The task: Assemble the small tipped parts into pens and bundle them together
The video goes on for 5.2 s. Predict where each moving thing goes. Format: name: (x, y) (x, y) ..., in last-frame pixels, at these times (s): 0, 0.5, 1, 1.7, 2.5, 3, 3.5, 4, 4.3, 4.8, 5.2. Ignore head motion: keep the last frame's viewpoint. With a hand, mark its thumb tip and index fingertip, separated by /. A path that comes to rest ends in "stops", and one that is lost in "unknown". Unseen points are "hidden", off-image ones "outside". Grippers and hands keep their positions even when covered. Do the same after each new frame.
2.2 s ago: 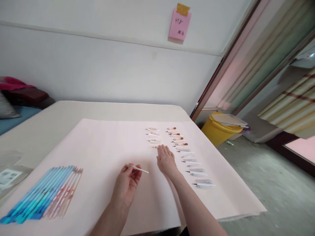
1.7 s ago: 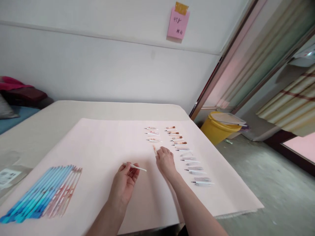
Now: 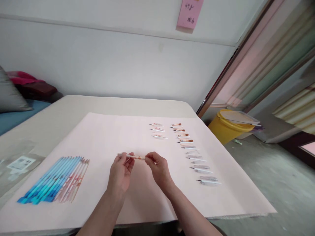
left hand: (127, 153)/(126, 154) (128, 153)/(127, 154) (128, 152)/(128, 154) (128, 152)/(127, 154) (130, 152)/(131, 154) (130, 152)/(128, 152) (129, 152)/(127, 151) (128, 152)/(125, 150) stops
right hand: (147, 158)/(146, 160) (148, 159)/(146, 161) (148, 156)/(146, 162) (146, 163)/(144, 162) (145, 163)/(144, 165) (144, 164)/(144, 166) (144, 165)/(143, 167) (143, 165)/(142, 169) (142, 165)/(142, 172) stops

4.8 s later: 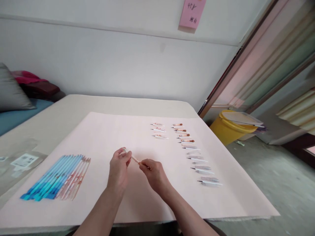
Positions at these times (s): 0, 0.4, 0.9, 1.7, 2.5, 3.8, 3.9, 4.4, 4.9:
orange-patterned pen barrel: (137, 161) (138, 160) (138, 161) (137, 161) (135, 162) hidden hidden hidden (83, 179)
left hand: (130, 151)/(125, 148) (131, 151)/(126, 147) (132, 151)/(126, 146) (127, 148)/(129, 148) (133, 154)/(132, 149) (98, 162)/(102, 160) (96, 162)/(101, 160) (99, 162)/(101, 160) (104, 168)/(107, 167)
right hand: (142, 164)/(143, 172) (143, 164)/(143, 172) (141, 165)/(140, 170) (141, 166)/(141, 171) (139, 167)/(136, 172) (147, 162)/(144, 165) (147, 163)/(145, 165) (148, 162)/(145, 165) (150, 159)/(147, 162)

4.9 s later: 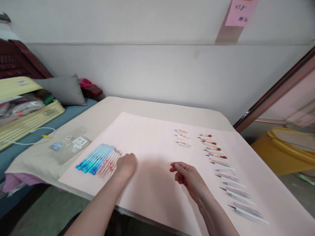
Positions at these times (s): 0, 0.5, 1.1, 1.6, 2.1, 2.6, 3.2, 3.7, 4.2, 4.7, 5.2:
orange-patterned pen barrel: (184, 143) (184, 143) (184, 143) (182, 143) (174, 161) stops
white pen refill with tip: (184, 145) (184, 145) (184, 145) (182, 145) (173, 162) (179, 166) (178, 166) (178, 166) (177, 167) (168, 167) (168, 167)
small clear pen grip cone: hidden hidden hidden hidden hidden (177, 169) (172, 171) (169, 172) (161, 165) (151, 155) (154, 156)
left hand: (132, 160)/(134, 161) (159, 166)/(157, 167) (171, 175)/(170, 176) (169, 176)/(171, 175) (166, 180)/(166, 178) (162, 172)/(160, 173) (173, 173)/(172, 172) (170, 171)/(170, 170) (160, 161)/(161, 162) (151, 152)/(152, 152) (153, 151)/(153, 152)
right hand: (176, 163)/(172, 166) (186, 157)/(183, 157) (188, 150)/(189, 142) (186, 150)/(183, 144) (180, 168)/(175, 160) (190, 175)/(187, 171) (184, 174)/(180, 171) (173, 174)/(172, 175) (187, 174)/(183, 172) (175, 173)/(174, 175) (177, 174)/(175, 177)

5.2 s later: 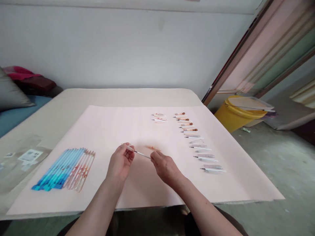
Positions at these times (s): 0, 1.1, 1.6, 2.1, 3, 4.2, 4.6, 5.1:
orange-patterned pen barrel: (152, 147) (152, 147) (152, 147) (152, 147) (145, 151) (142, 152) (143, 152) (141, 154)
white pen refill with tip: (144, 155) (145, 154) (143, 153) (142, 156) (131, 148) (135, 150) hidden hidden
small clear pen grip cone: (130, 148) (135, 149) (135, 148) (133, 152) (118, 147) (126, 146) stops
left hand: (127, 144)/(128, 144) (141, 148)/(142, 150) (141, 148)/(142, 149) (139, 152)/(137, 152) (124, 145)/(123, 146) (132, 145)/(134, 147) stops
right hand: (155, 159)/(153, 162) (154, 157)/(151, 161) (152, 158)/(149, 161) (150, 155)/(149, 159) (151, 154)/(149, 154) (150, 157)/(147, 154) (148, 155)/(146, 154) (147, 158)/(146, 160)

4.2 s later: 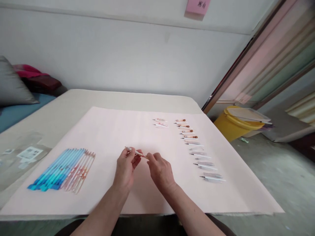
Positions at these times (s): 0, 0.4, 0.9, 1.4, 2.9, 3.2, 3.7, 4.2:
right hand: (151, 161)/(148, 158) (150, 159)/(147, 158) (148, 162)/(147, 164) (148, 164)/(146, 163) (147, 162)/(147, 165) (147, 160)/(144, 167) (147, 162)/(146, 165) (146, 162)/(146, 163)

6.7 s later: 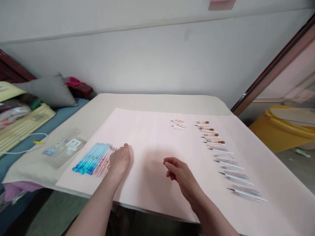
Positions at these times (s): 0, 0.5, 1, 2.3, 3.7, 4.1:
orange-patterned pen barrel: (138, 164) (119, 169) (132, 167) hidden hidden hidden
small clear pen grip cone: (139, 146) (127, 151) (136, 153) hidden hidden hidden
pink-patterned pen barrel and refill: (180, 127) (180, 127) (180, 127) (180, 127) (173, 124) (174, 125)
left hand: (132, 153)/(130, 150) (135, 158)/(139, 157) (128, 153)/(130, 152) unknown
right hand: (166, 163)/(164, 162) (166, 161)/(164, 161) (168, 161)/(165, 162) (166, 163)/(164, 164) (178, 128)/(178, 128) (176, 129)/(177, 130)

